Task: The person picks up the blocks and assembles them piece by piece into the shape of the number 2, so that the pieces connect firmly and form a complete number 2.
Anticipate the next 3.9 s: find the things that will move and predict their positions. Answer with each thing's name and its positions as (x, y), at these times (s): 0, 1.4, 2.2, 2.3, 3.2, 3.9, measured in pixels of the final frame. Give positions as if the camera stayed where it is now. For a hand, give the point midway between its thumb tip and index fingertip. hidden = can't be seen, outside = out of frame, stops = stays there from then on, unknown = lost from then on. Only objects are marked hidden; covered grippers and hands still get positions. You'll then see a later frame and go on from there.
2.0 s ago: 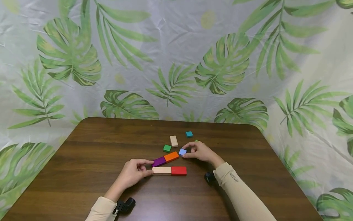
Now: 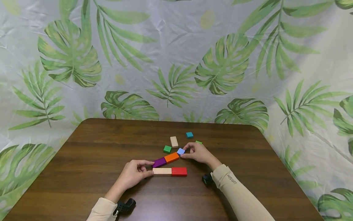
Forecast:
right hand: (185, 153) (199, 143) (201, 144) (201, 144) (201, 144) (196, 144)

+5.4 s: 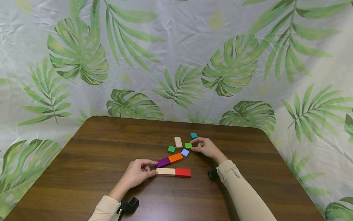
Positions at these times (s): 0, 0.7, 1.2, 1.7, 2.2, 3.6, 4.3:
right hand: (193, 145) (192, 146) (191, 147) (192, 146) (192, 146) (197, 133) (195, 135)

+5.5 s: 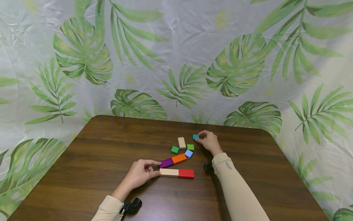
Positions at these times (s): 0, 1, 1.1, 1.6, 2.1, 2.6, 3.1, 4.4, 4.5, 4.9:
teal square block: (196, 137) (190, 140) (190, 140) (189, 140) stops
right hand: (199, 137) (194, 139) (194, 139) (192, 139) (191, 139) (190, 139) (191, 139) (186, 141) stops

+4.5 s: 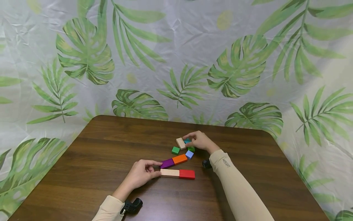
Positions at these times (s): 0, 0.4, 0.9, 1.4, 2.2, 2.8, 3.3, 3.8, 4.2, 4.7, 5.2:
plain wooden rectangular block: (181, 143) (181, 143) (179, 142) (177, 142) (176, 142) stops
right hand: (186, 142) (185, 143) (183, 143) (180, 142) (180, 138) (177, 139) (177, 140) (177, 139) (177, 139) (177, 139) (179, 139)

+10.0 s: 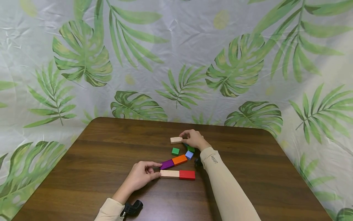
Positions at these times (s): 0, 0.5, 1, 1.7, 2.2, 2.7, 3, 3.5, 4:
dark green square block: (175, 151) (175, 151) (175, 151) (175, 151) (175, 151) (175, 151) (175, 151) (169, 149) (167, 147)
right hand: (183, 138) (183, 138) (185, 137) (181, 147) (178, 150) (178, 151) (178, 151) (172, 149) (169, 147)

